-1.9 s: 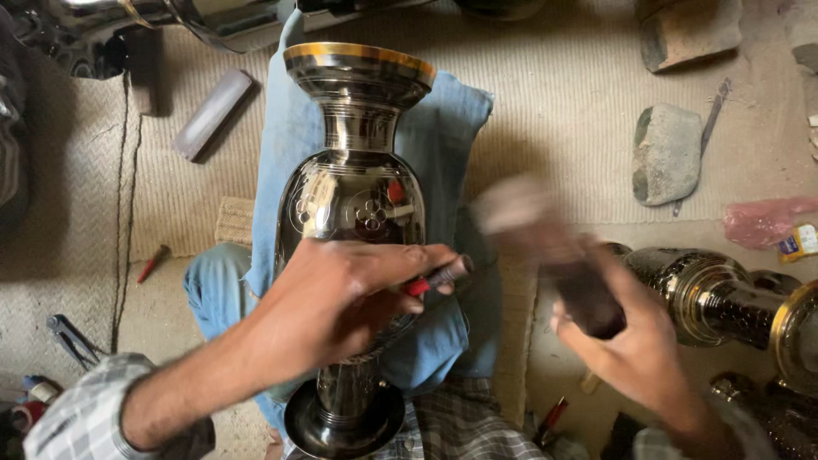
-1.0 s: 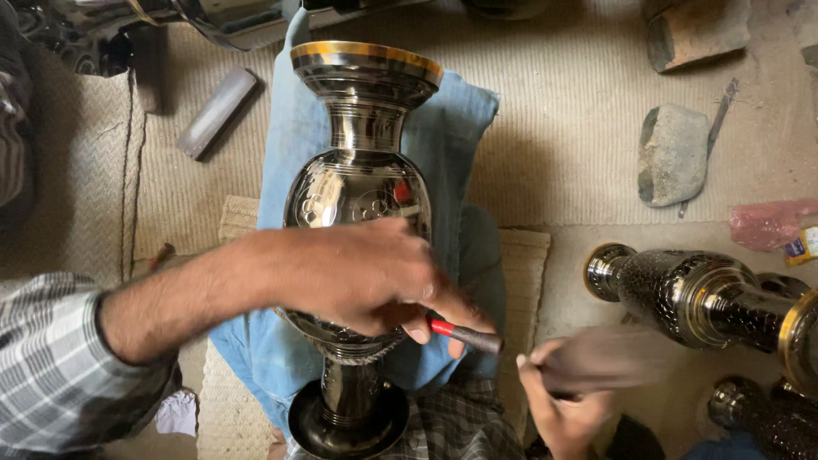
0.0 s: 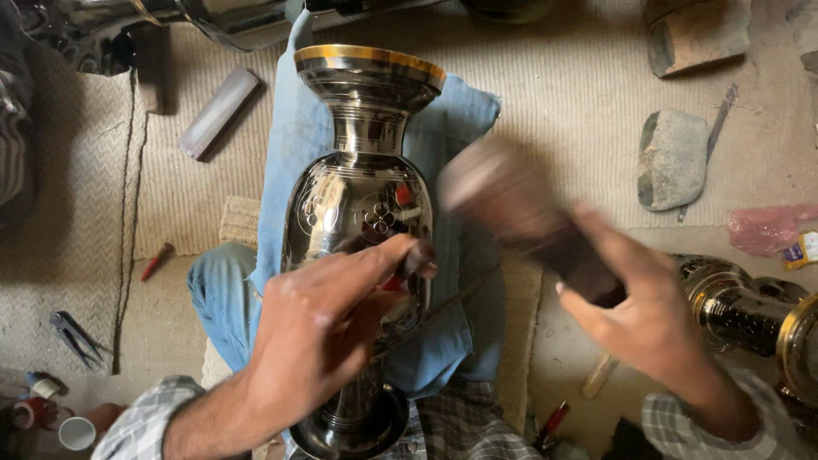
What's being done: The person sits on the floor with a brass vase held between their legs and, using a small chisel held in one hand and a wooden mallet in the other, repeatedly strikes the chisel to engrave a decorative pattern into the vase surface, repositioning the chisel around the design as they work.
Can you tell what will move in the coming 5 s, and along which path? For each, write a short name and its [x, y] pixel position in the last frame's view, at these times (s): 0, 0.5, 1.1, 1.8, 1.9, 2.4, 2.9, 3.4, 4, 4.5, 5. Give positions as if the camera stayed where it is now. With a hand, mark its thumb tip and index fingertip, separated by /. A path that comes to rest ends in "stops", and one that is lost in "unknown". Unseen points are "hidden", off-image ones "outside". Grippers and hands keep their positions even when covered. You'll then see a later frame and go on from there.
small chisel with red band: [400, 275] [342, 272] [390, 266] [441, 279] [447, 293] [449, 328] [447, 291] [413, 267] [205, 273] [213, 290] [218, 312]
dark wooden mallet: [530, 224] [457, 149] [509, 182] [536, 282] [554, 285] [613, 391] [563, 291] [600, 191] [558, 295] [518, 376] [518, 376]
left hand: [382, 303]/[409, 245] [365, 282]/[325, 248] [391, 273]/[395, 228] [405, 288]/[453, 267] [408, 291]/[476, 279] [422, 342]/[487, 343] [390, 306]/[466, 271] [392, 291]/[427, 228] [232, 281]/[194, 244] [237, 301]/[203, 272] [239, 315]/[205, 286]
right hand: [565, 287]/[583, 205] [549, 211]/[528, 116] [584, 264]/[564, 164] [537, 340]/[562, 276] [527, 341]/[555, 293] [528, 351]/[548, 355] [548, 332]/[574, 297] [568, 280]/[592, 233] [528, 300]/[539, 285] [626, 363]/[647, 328] [687, 327]/[707, 284]

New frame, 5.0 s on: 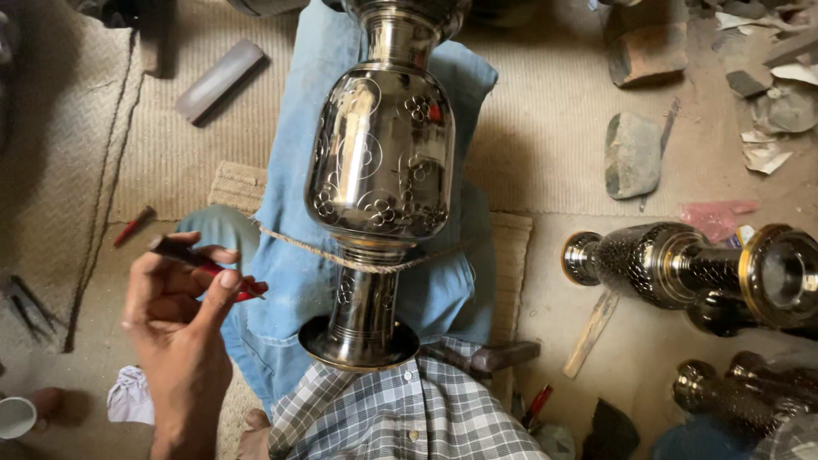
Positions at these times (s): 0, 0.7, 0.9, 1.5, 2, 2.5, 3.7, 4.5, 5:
small chisel with red band: [207, 267] [241, 269] [295, 243] [416, 200] [449, 216] [453, 223] [420, 220] [393, 193] [333, 212]
dark wooden mallet: [504, 355] [504, 355] [504, 355] [558, 297] [683, 296] [692, 324] [527, 237] [575, 239] [451, 178]
left hand: [231, 272]/[195, 240] [264, 274]/[244, 246] [309, 257]/[298, 224] [413, 213]/[431, 161] [434, 235]/[488, 193] [437, 244]/[499, 203] [402, 211]/[435, 193] [399, 192]/[409, 162] [363, 226]/[316, 185]
right hand: [657, 295]/[674, 246] [632, 304]/[654, 264] [595, 329]/[603, 287] [530, 334]/[548, 318] [578, 348]/[612, 321] [606, 305]/[647, 300] [612, 282]/[636, 237] [573, 281]/[636, 248] [589, 249]/[582, 188]

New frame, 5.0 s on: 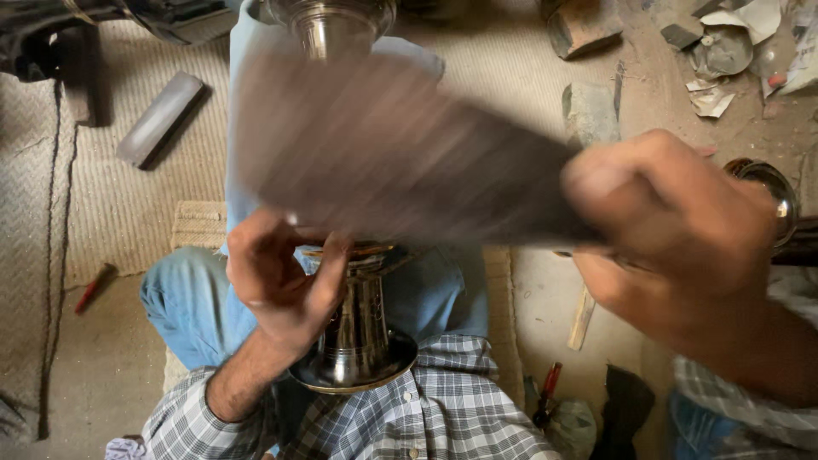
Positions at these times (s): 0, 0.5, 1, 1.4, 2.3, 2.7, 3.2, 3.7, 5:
small chisel with red band: [307, 231] [377, 210] [425, 235] [437, 257] [439, 266] [435, 259] [443, 217] [449, 265] [399, 221]
dark wooden mallet: [415, 160] [501, 184] [588, 240] [664, 335] [566, 308] [648, 333] [603, 280] [625, 324] [499, 194]
left hand: [341, 239]/[283, 206] [377, 218]/[387, 180] [393, 243]/[452, 220] [385, 246]/[470, 246] [410, 277]/[491, 272] [391, 264]/[477, 247] [417, 234]/[473, 205] [430, 283]/[494, 275] [372, 236]/[397, 184]
right hand: [572, 218]/[554, 155] [603, 237]/[571, 165] [536, 279]/[575, 239] [535, 301]/[563, 294] [515, 311]/[552, 292] [523, 295]/[553, 289] [518, 298]/[569, 280] [516, 313]/[580, 298] [581, 247]/[571, 167]

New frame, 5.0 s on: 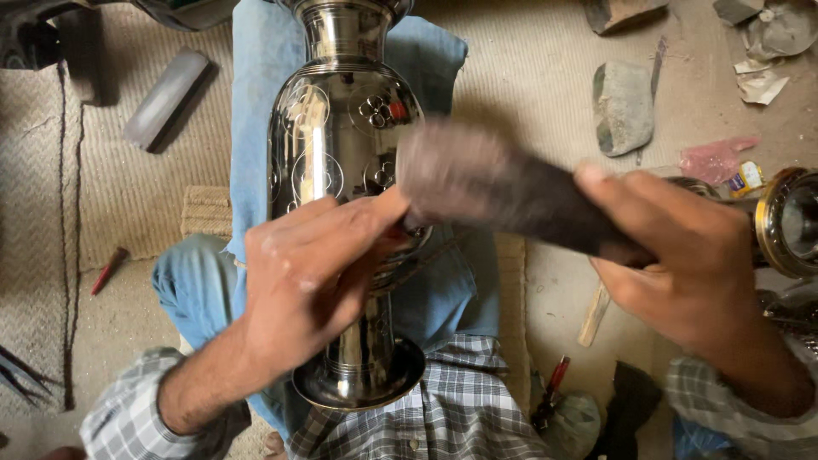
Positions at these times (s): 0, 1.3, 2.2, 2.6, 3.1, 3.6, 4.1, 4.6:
small chisel with red band: [409, 225] [297, 263] [404, 227] [407, 204] [452, 280] [453, 276] [429, 223] [383, 226]
dark wooden mallet: [518, 192] [421, 149] [557, 180] [556, 248] [600, 325] [622, 318] [539, 206] [532, 99]
left hand: [381, 237]/[408, 188] [340, 272]/[257, 255] [386, 243]/[416, 192] [388, 228]/[428, 166] [424, 297]/[500, 284] [419, 294]/[500, 278] [406, 244]/[452, 181] [374, 245]/[374, 179]
right hand: [601, 251]/[598, 170] [628, 230]/[594, 125] [573, 262]/[601, 153] [514, 304]/[547, 269] [514, 327]/[531, 323] [538, 317]/[564, 307] [565, 264]/[590, 186] [591, 200]/[581, 66]

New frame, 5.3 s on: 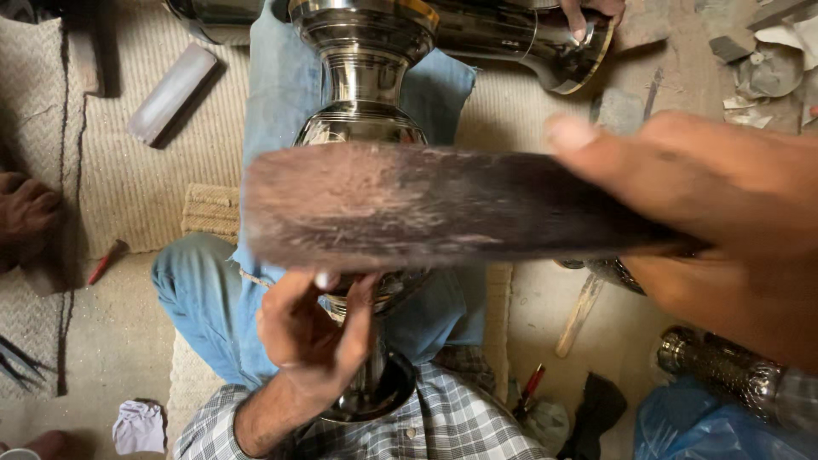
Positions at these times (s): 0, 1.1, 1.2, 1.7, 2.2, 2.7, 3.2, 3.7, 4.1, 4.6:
small chisel with red band: [332, 281] [408, 218] [432, 232] [447, 255] [451, 297] [446, 318] [454, 292] [449, 263] [401, 230] [381, 234]
dark wooden mallet: [454, 204] [552, 313] [530, 301] [673, 396] [567, 345] [533, 362] [659, 407] [619, 277] [531, 177] [501, 149]
left hand: [367, 278]/[327, 258] [412, 239]/[431, 181] [420, 245]/[463, 206] [416, 269]/[486, 237] [423, 310]/[495, 306] [422, 323]/[499, 337] [425, 309]/[506, 305] [410, 267]/[486, 246] [388, 247]/[410, 179] [388, 250]/[376, 197]
right hand: [587, 247]/[546, 131] [433, 317]/[524, 264] [423, 323]/[486, 259] [595, 370]/[611, 358] [510, 350]/[546, 334] [505, 353]/[502, 352] [541, 350]/[599, 353] [542, 326]/[592, 294] [590, 254]/[583, 164] [612, 222]/[554, 110]

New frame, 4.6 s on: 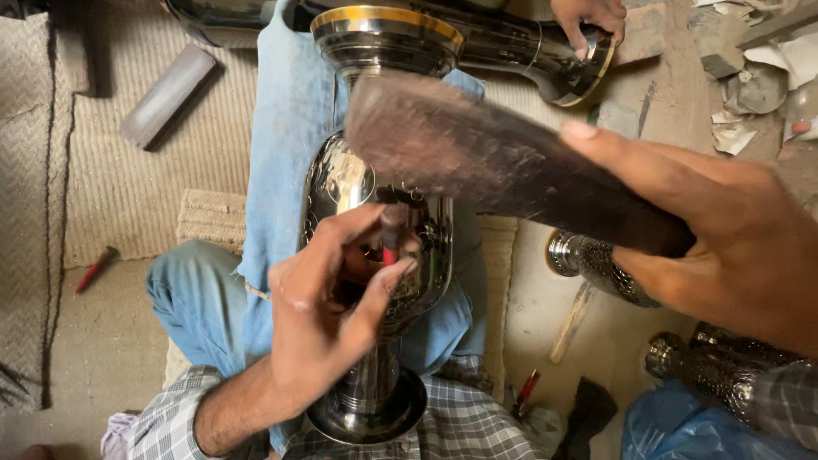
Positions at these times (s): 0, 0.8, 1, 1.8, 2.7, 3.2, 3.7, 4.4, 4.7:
small chisel with red band: [390, 249] [466, 289] [465, 301] [463, 274] [416, 237] [397, 239] [454, 258] [463, 321] [465, 322]
dark wooden mallet: [511, 166] [557, 304] [586, 328] [645, 305] [551, 177] [548, 119] [613, 232] [580, 339] [580, 339]
left hand: [396, 264]/[386, 212] [412, 293]/[510, 285] [419, 305]/[517, 296] [448, 294]/[514, 256] [413, 258]/[427, 190] [404, 253]/[390, 198] [425, 270]/[479, 223] [426, 318]/[508, 321] [427, 301]/[510, 308]
right hand: [618, 241]/[568, 132] [549, 338]/[577, 317] [546, 344]/[560, 338] [566, 326]/[670, 292] [605, 256]/[599, 147] [631, 229]/[587, 109] [606, 308]/[616, 254] [582, 355]/[599, 332] [569, 346]/[627, 332]

